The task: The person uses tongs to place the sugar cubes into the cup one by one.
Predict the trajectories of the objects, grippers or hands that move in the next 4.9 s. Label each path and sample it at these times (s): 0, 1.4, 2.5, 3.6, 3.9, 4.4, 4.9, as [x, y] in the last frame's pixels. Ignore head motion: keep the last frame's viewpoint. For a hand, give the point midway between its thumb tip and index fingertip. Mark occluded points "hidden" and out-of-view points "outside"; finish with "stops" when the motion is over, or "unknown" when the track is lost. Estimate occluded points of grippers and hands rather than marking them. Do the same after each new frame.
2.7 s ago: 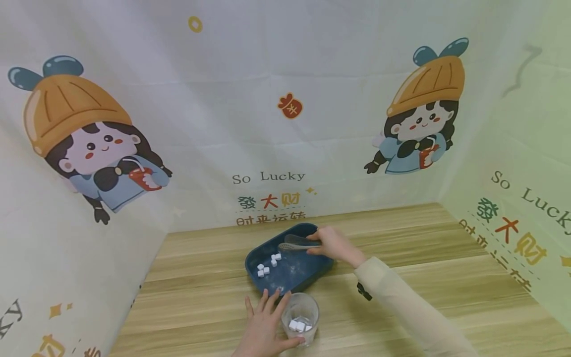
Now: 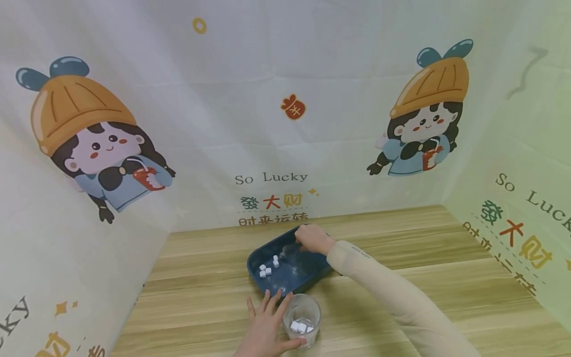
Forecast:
metal tongs: [291, 249] [297, 240] [317, 237] [331, 262] [332, 275] [330, 294] [329, 294]
white sugar cube: [281, 257] [279, 245] [291, 237] [297, 263] [298, 277] [298, 300] [297, 303]
right hand: [291, 243] [296, 237] [318, 235] [334, 258] [334, 269] [331, 286] [329, 285]

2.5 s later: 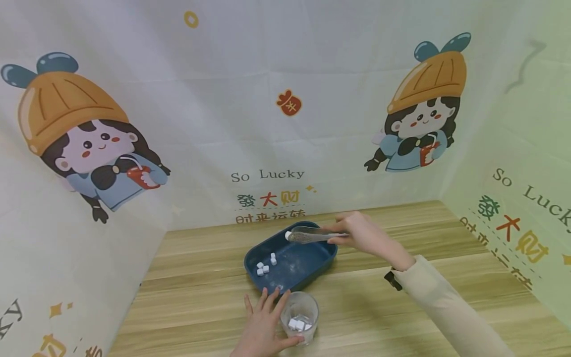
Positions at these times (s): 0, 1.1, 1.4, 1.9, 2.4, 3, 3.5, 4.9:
metal tongs: [314, 235] [328, 260] [329, 274] [327, 293] [326, 292] [327, 292] [328, 287] [322, 248]
white sugar cube: [288, 235] [294, 261] [294, 276] [295, 299] [294, 302] hidden hidden hidden
right hand: [315, 233] [331, 256] [331, 267] [328, 284] [326, 284] [327, 282] [327, 279] [322, 245]

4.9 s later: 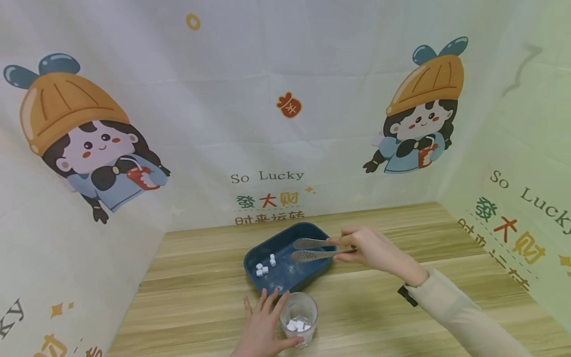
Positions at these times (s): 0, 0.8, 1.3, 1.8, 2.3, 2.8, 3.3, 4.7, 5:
metal tongs: [321, 249] [305, 230] [295, 227] [289, 231] [285, 239] [288, 249] [286, 255] [291, 249] [293, 247]
right hand: [321, 246] [305, 227] [295, 223] [288, 228] [285, 236] [287, 245] [286, 252] [291, 245] [293, 244]

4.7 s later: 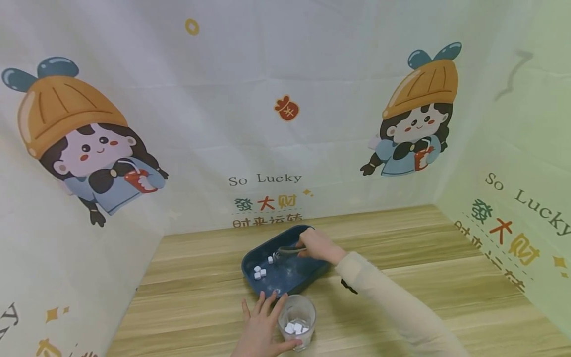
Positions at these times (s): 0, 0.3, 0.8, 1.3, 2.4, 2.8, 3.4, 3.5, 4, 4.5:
metal tongs: [289, 251] [291, 249] [296, 242] [302, 238] [312, 241] [318, 255] [325, 286] [324, 292] stops
white sugar cube: [276, 256] [275, 254] [277, 245] [280, 239] [283, 240] [285, 255] [291, 289] [293, 295] [304, 322] [304, 322]
right hand: [289, 247] [291, 246] [294, 239] [301, 235] [315, 240] [322, 252] [327, 280] [326, 284] stops

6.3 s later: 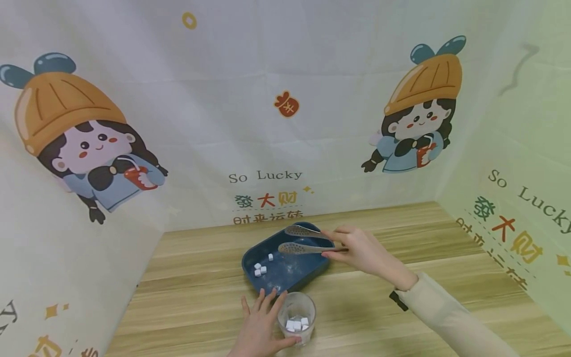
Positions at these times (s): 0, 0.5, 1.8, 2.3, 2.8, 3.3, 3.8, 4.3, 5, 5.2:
metal tongs: [311, 241] [302, 232] [286, 232] [283, 240] [282, 246] [281, 251] [279, 252] [280, 251] [284, 243] [285, 241]
white sugar cube: [270, 257] [270, 257] [270, 257] [270, 257] [270, 257] [270, 257] [272, 257] [273, 256] [275, 246] [274, 243]
right hand: [311, 240] [304, 230] [286, 229] [284, 235] [281, 242] [282, 248] [281, 248] [282, 245] [284, 240] [284, 238]

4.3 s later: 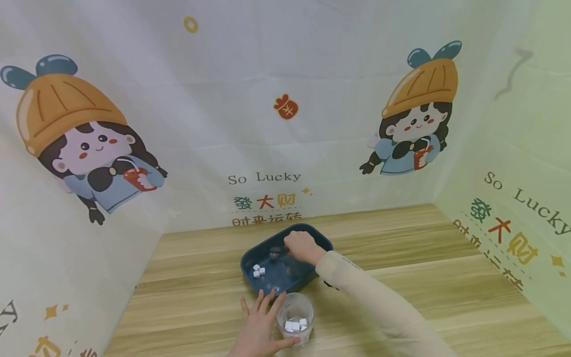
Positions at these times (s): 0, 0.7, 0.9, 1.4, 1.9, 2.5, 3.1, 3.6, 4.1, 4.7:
metal tongs: [278, 252] [283, 244] [284, 242] [285, 236] [293, 227] [305, 221] [313, 245] [316, 274] [313, 288] [314, 289]
white sugar cube: [272, 257] [274, 247] [273, 244] [272, 238] [275, 228] [281, 220] [285, 245] [288, 275] [287, 293] [291, 318]
right hand: [281, 246] [283, 241] [283, 239] [285, 233] [292, 225] [304, 222] [318, 243] [320, 267] [315, 280] [315, 281]

